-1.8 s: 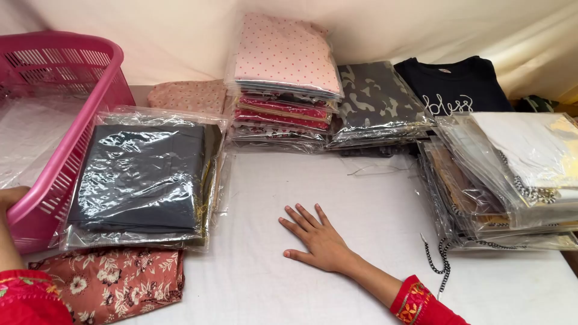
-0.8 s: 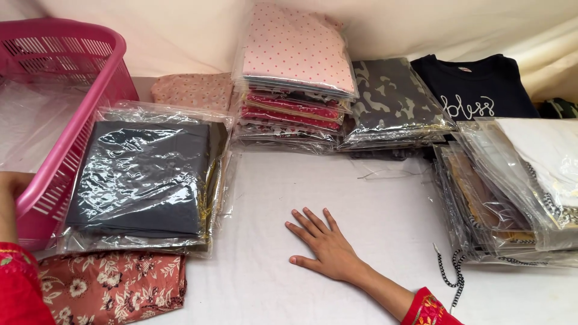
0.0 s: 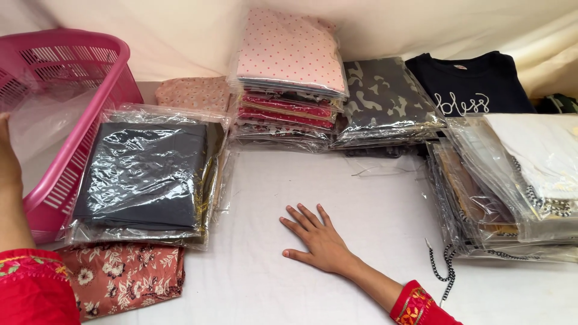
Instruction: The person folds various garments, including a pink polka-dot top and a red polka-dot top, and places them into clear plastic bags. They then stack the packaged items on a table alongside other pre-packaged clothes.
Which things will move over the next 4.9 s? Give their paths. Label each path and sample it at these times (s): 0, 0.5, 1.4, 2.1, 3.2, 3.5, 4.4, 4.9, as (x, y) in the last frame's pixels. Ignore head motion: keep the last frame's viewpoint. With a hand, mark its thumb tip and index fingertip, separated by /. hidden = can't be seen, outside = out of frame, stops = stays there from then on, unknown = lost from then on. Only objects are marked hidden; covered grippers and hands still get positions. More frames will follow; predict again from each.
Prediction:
clear plastic bag: hidden hidden (295, 211) (313, 232) (302, 229) (301, 231) (301, 233) (295, 229)
pink floral top: (194, 94) (194, 94) (194, 94) (194, 94) (194, 94) (194, 94) (190, 93) (162, 51)
right hand: (283, 257)/(282, 220) (285, 259)/(283, 222) (328, 238)/(322, 211) (371, 254)/(367, 237) (331, 235)/(327, 215) (329, 239)/(326, 219) stops

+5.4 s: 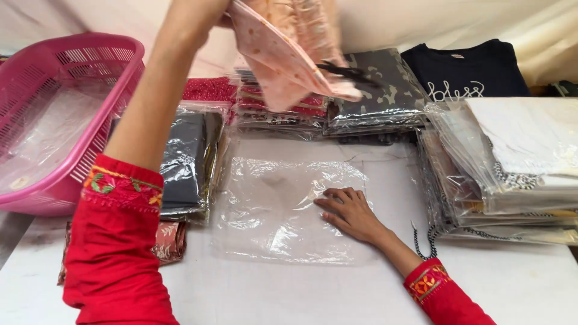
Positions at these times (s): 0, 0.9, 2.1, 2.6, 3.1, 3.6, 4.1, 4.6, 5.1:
clear plastic bag: (294, 209) (298, 217) (298, 217) (298, 217) (298, 217) (298, 217) (298, 217) (280, 210) (278, 209)
pink floral top: (289, 50) (320, 204) (320, 195) (321, 194) (323, 199) (323, 202) (338, 203) (371, 203) (390, 229)
left hand: outside (299, 206)/(287, 196) (285, 190)/(261, 176) (338, 220)/(321, 188) (287, 192)/(264, 182) (288, 187)/(284, 183) (343, 225)/(339, 196) (334, 235)/(328, 199) (322, 205)/(329, 192)
right hand: (323, 216)/(317, 201) (365, 176)/(380, 156) (349, 197)/(374, 173) (337, 191)/(352, 172) (356, 190)/(385, 169) (353, 190)/(367, 168) (331, 202)/(354, 168) (377, 196)/(396, 157) (404, 233)/(387, 193)

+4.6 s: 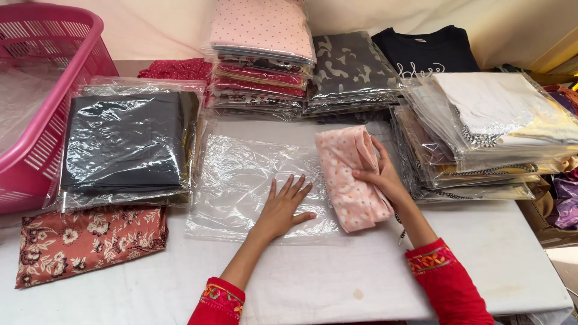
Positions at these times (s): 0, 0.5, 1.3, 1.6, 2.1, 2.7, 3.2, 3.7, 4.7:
clear plastic bag: (264, 190) (263, 187) (252, 193) (248, 192) (248, 190) (256, 181) (254, 179) (257, 179) (256, 174)
pink floral top: (353, 178) (373, 199) (341, 190) (329, 181) (331, 192) (323, 186) (311, 187) (305, 186) (303, 189)
left hand: (316, 215)/(308, 181) (304, 185)/(309, 173) (290, 179)/(299, 161) (295, 184)/(302, 161) (308, 198)/(306, 170) (308, 199)/(303, 170) (309, 199)/(305, 172) (311, 201)/(306, 169) (317, 208)/(310, 172)
right hand: (356, 175)/(372, 138) (382, 207)/(366, 170) (332, 203)/(316, 173) (324, 203)/(311, 157) (323, 227)/(305, 209) (313, 224)/(294, 203) (307, 211)/(308, 202) (310, 178)/(298, 159) (289, 179)/(279, 156)

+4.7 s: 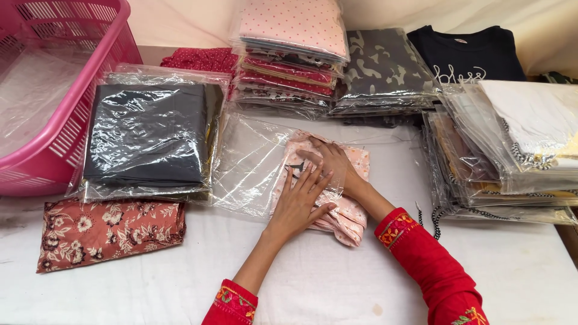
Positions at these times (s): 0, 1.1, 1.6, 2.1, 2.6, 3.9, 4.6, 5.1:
clear plastic bag: (280, 170) (288, 171) (296, 174) (297, 175) (301, 180) (307, 186) stops
pink floral top: (322, 187) (300, 172) (304, 172) (282, 165) (285, 170) (294, 177) (288, 176) (283, 174)
left hand: (336, 208)/(331, 171) (335, 209)/(336, 178) (344, 214)/(342, 182) (347, 219)/(346, 185) (355, 233)/(353, 201) (334, 199)/(330, 172) (342, 207)/(334, 173) (345, 221)/(336, 182)
right hand: (308, 176)/(299, 152) (297, 191)/(288, 162) (316, 209)/(307, 183) (282, 197)/(273, 170) (292, 198)/(281, 175) (278, 168)/(277, 146) (278, 206)/(267, 174) (350, 248)/(342, 216)

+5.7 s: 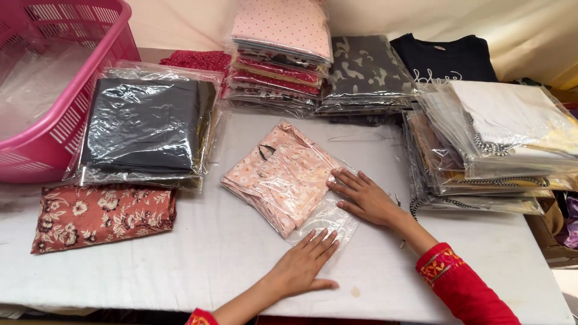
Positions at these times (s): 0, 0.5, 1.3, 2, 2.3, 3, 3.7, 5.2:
clear plastic bag: (296, 188) (296, 183) (292, 188) (285, 185) (287, 185) (260, 159) (293, 204) (289, 18)
pink floral top: (282, 178) (289, 179) (289, 185) (285, 184) (285, 184) (257, 159) (292, 205) (290, 18)
left hand: (338, 287)/(334, 242) (270, 243)/(283, 235) (252, 222)/(223, 200) (278, 223)/(270, 194) (271, 214)/(266, 192) (240, 139)/(231, 124) (266, 203)/(254, 182) (266, 27)/(250, 16)
right hand: (338, 205)/(328, 183) (388, 204)/(356, 205) (349, 187)/(352, 172) (315, 202)/(313, 173) (314, 201)/(312, 173) (329, 186)/(327, 159) (333, 186)/(339, 166) (322, 28)/(329, 19)

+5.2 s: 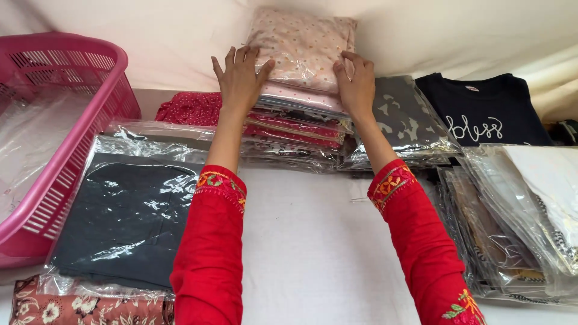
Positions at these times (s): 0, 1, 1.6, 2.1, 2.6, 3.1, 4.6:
clear plastic bag: (300, 50) (296, 61) stops
pink floral top: (300, 50) (296, 61) stops
clear plastic bag: (36, 144) (36, 144) (36, 144) (14, 139) outside outside (307, 263)
black garment in clear bag: (126, 219) (119, 209) (118, 196) stops
left hand: (273, 61)/(254, 47) (193, 270)/(189, 220) outside (43, 186)/(40, 179) outside outside (204, 111)/(197, 109)
right hand: (338, 62)/(346, 51) (283, 272)/(279, 240) (281, 275)/(280, 249) (284, 275)/(283, 252) (282, 276)/(280, 255) (282, 277)/(279, 256) (328, 283)/(324, 248)

